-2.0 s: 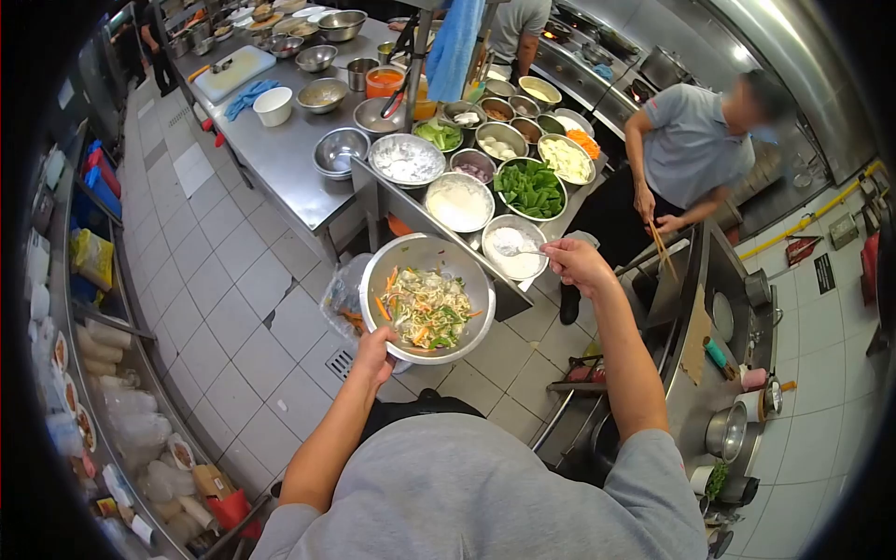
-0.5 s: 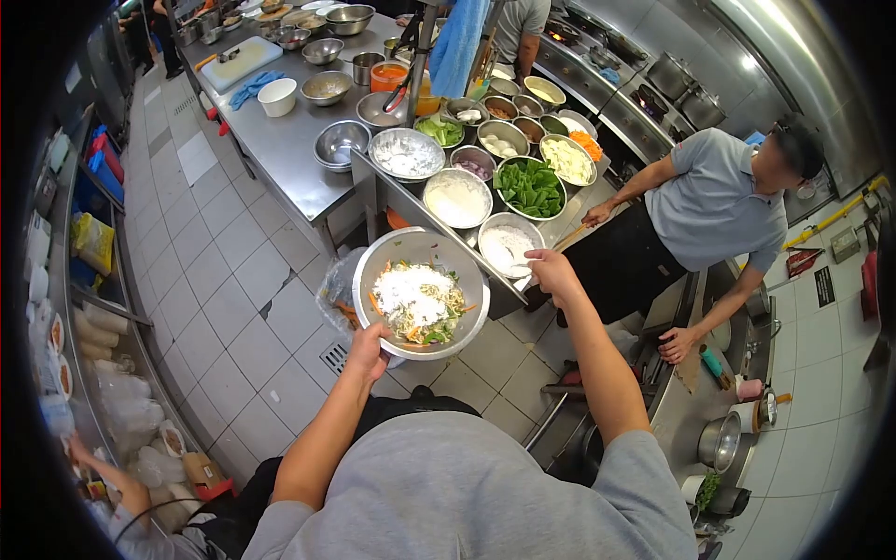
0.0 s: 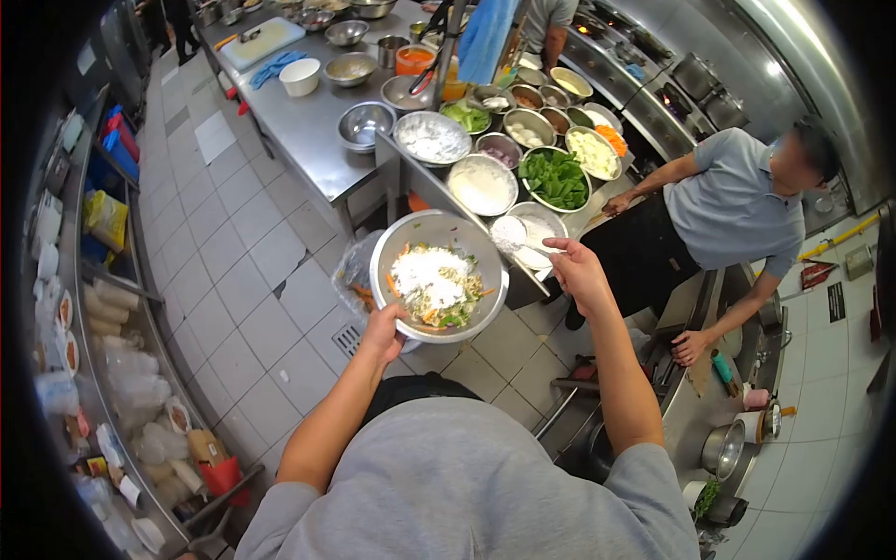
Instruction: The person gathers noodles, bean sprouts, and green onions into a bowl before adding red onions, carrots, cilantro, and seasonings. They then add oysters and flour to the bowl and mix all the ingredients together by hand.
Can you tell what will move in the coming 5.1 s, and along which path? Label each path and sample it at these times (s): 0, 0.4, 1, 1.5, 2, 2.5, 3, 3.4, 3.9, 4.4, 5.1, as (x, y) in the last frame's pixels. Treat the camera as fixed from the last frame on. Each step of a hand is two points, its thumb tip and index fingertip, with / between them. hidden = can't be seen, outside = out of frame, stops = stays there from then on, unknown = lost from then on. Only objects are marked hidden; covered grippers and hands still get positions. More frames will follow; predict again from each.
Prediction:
large steel mixing bowl: (438, 277) (436, 275) (443, 280) (440, 282) (427, 295) (424, 322) (409, 337) (401, 334) (399, 326) (460, 368) (552, 402)
metal spoon: (529, 244) (495, 244) (546, 249) (531, 225) (530, 234) (550, 254) stops
noodle and vegetable mixture: (437, 287) (434, 285) (440, 288) (438, 291) (426, 304) (408, 325) (388, 335) (379, 334) (381, 330) (450, 366) (533, 396)
left hand: (404, 312)/(411, 294) (401, 311)/(407, 296) (410, 317)/(416, 298) (411, 321)/(414, 303) (394, 342)/(400, 320) (380, 356)/(392, 339) (365, 360)/(378, 347) (356, 356)/(370, 341) (358, 357)/(369, 337) (413, 385)/(428, 371) (505, 417)/(522, 393)
right hand: (551, 258)/(545, 247) (521, 284)/(512, 269) (568, 261)/(564, 245) (552, 264)/(550, 241) (522, 274)/(537, 236) (441, 331)/(426, 302) (405, 343)/(400, 309) (371, 342)/(376, 297) (400, 355)/(393, 315) (456, 405)/(471, 365) (520, 417)/(563, 392)

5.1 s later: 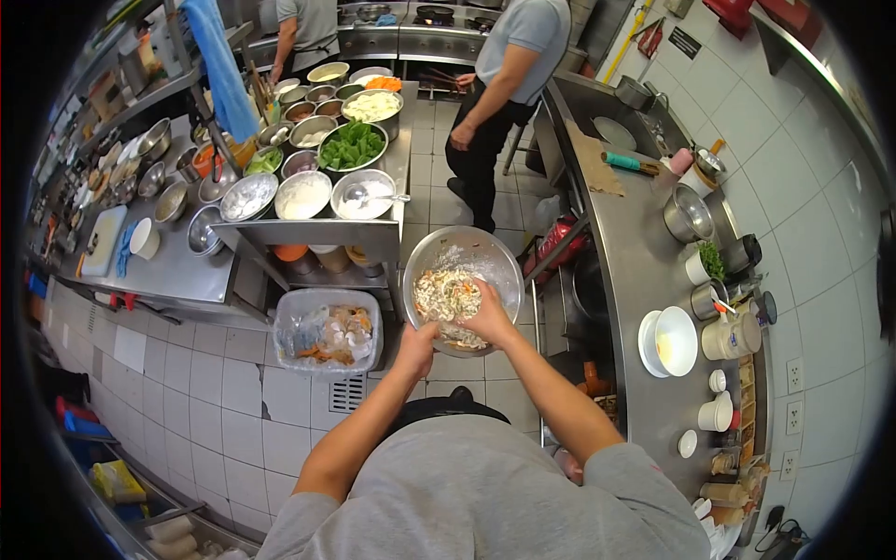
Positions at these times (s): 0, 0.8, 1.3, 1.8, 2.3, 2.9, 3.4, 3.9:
large steel mixing bowl: (463, 290) (539, 289) (523, 244) (531, 249) (532, 269) (526, 237) (528, 235) (535, 265)
noodle and vegetable mixture: (449, 300) (527, 304) (513, 247) (522, 245) (524, 289) (510, 240) (519, 234) (525, 285)
left hand: (437, 332)/(436, 304) (499, 304)/(506, 297) (500, 276)/(499, 262) (501, 268)/(505, 263) (492, 279)/(499, 276) (507, 264)/(499, 248) (496, 255)/(500, 249) (495, 273)/(502, 270)
right hand: (454, 323)/(470, 278) (505, 288)/(505, 269) (510, 280)/(525, 236) (539, 281)/(521, 264) (514, 287)/(510, 268) (509, 255)/(523, 230) (541, 277)/(518, 257) (509, 287)/(503, 271)

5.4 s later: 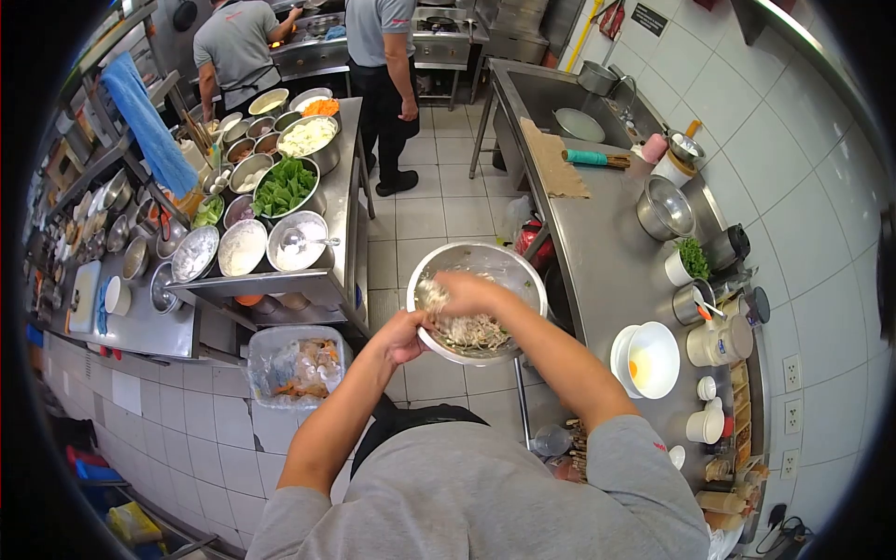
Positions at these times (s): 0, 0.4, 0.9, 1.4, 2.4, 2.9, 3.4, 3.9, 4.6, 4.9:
large steel mixing bowl: (476, 302) (439, 267) (467, 277) (478, 272) (440, 198) (432, 179) (448, 159) (448, 160) (441, 161) (448, 163)
noodle and vegetable mixture: (463, 322) (437, 279) (447, 258) (474, 276) (442, 220) (434, 195) (436, 166) (442, 152) (441, 178) (437, 175)
left hand: (430, 325)/(442, 318) (414, 307)/(419, 291) (433, 308)/(441, 297) (438, 300)/(448, 291) (402, 215)/(409, 211) (398, 194)/(406, 189) (432, 180)/(430, 171) (422, 179)/(429, 180) (413, 181)/(418, 175) (434, 186)/(427, 173)
right hand: (434, 310)/(439, 289) (450, 306)/(449, 260) (456, 277)/(454, 236) (471, 246)/(483, 235) (422, 190)/(426, 185) (434, 189)/(432, 177) (442, 145)/(434, 153) (457, 158)/(454, 159) (452, 174)/(441, 156) (437, 158)/(436, 160)

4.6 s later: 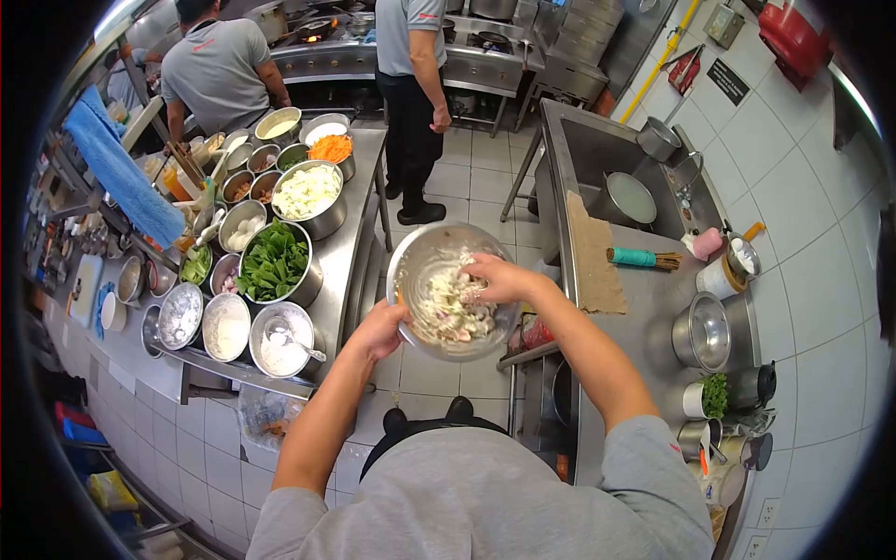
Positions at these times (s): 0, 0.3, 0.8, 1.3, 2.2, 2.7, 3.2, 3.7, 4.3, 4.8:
large steel mixing bowl: (454, 290) (465, 285) (470, 287) (467, 288) (478, 288) (453, 248) (479, 274) (494, 265) (497, 242) (480, 230)
noodle and vegetable mixture: (452, 304) (449, 295) (462, 291) (461, 303) (468, 307) (452, 265) (469, 266) (497, 266) (483, 253) (465, 213)
left hand: (413, 317)/(423, 302) (441, 319)/(437, 290) (432, 313)/(440, 303) (424, 311)/(435, 300) (450, 311)/(452, 297) (431, 293)/(427, 262) (450, 301)/(456, 286) (458, 296)/(463, 287) (478, 285)/(475, 266) (448, 249)/(457, 242)
right hand: (466, 302)/(458, 269) (451, 277)/(452, 269) (477, 255)/(469, 257) (464, 295)/(457, 283) (444, 276)/(451, 266) (466, 275)/(472, 245) (480, 250)/(475, 228) (507, 246)/(494, 208) (500, 249)/(506, 235) (484, 208)/(479, 195)

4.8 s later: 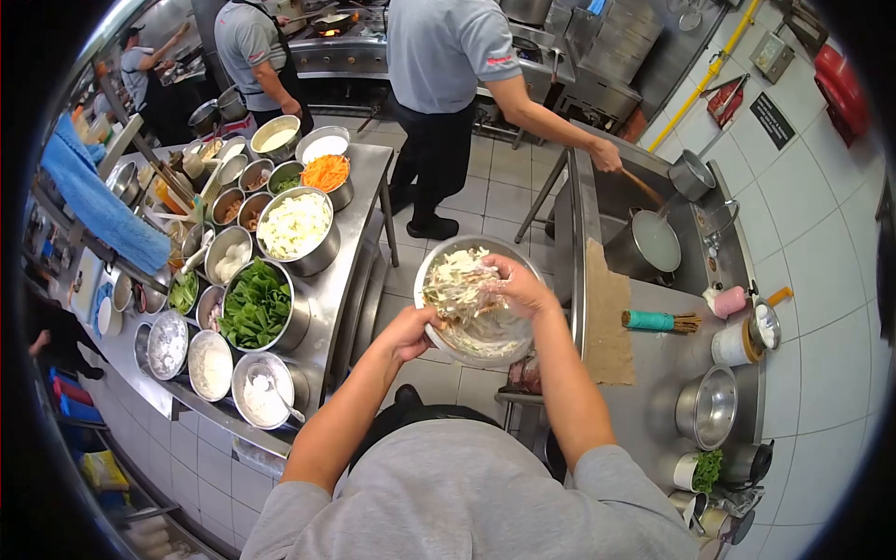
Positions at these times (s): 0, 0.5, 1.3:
large steel mixing bowl: (479, 301) (481, 272) (521, 206)
noodle and vegetable mixture: (462, 283) (469, 281) (508, 206)
left hand: (440, 323)/(452, 310) (436, 293)/(448, 280) (495, 227)/(498, 214)
right hand: (485, 281)/(481, 259) (449, 263)/(459, 244) (510, 202)/(508, 182)

